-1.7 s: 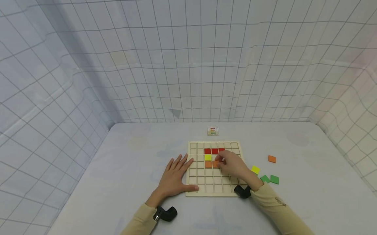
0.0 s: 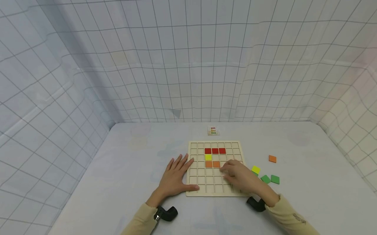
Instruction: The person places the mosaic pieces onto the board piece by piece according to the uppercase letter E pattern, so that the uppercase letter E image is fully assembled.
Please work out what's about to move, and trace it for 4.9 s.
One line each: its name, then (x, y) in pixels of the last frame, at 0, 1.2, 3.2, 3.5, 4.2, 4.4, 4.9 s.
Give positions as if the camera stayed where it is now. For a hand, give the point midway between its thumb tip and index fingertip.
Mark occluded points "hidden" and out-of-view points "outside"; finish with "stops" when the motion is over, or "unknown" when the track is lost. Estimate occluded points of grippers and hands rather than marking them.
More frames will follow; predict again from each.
orange square tile: (272, 159) (272, 159) (236, 162) (226, 163) stops
right hand: (216, 173) (261, 159) (228, 162) (219, 162) stops

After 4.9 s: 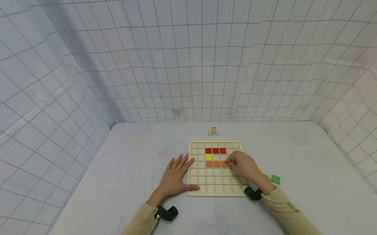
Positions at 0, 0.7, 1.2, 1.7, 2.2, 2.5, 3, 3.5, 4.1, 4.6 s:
yellow square tile: (260, 169) (260, 169) (260, 169) (256, 170) (256, 169) (257, 169) (257, 166) (255, 165) (256, 165) (239, 164)
right hand: (220, 164) (224, 171) (242, 171) (249, 171) (249, 168) (249, 170) (250, 168) (248, 166) (248, 166) (232, 163)

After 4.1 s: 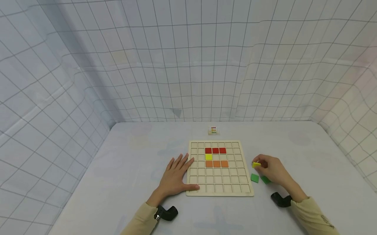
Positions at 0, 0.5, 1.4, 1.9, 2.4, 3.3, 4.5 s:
yellow square tile: (256, 164) (239, 164) (210, 170) stops
right hand: (248, 166) (232, 163) (204, 168) (206, 173) (208, 178) (246, 175) (247, 173)

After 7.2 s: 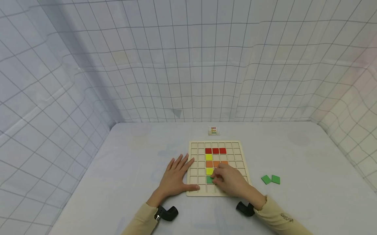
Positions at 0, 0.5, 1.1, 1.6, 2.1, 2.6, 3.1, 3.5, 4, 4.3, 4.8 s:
green square tile: (266, 180) (266, 180) (266, 179) (266, 179) (263, 180) (262, 180) (261, 179) (260, 176) (239, 176) (227, 180) (219, 180)
right hand: (206, 180) (208, 183) (237, 183) (258, 179) (257, 181) (254, 182) (253, 181) (251, 177) (232, 179) (222, 181) (215, 180)

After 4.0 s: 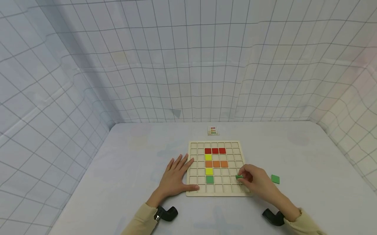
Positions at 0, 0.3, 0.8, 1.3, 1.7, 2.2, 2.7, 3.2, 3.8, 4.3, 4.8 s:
green square tile: (239, 176) (227, 180) (219, 180) stops
green square tile: (275, 179) (275, 179) (275, 179) (275, 179) (275, 179) (275, 179) (275, 178) (276, 177) (268, 177) (262, 178) (259, 178)
right hand: (232, 179) (222, 181) (215, 180) (215, 179) (216, 180) (220, 190) (249, 178) (264, 176) (259, 178) (254, 179) (250, 178)

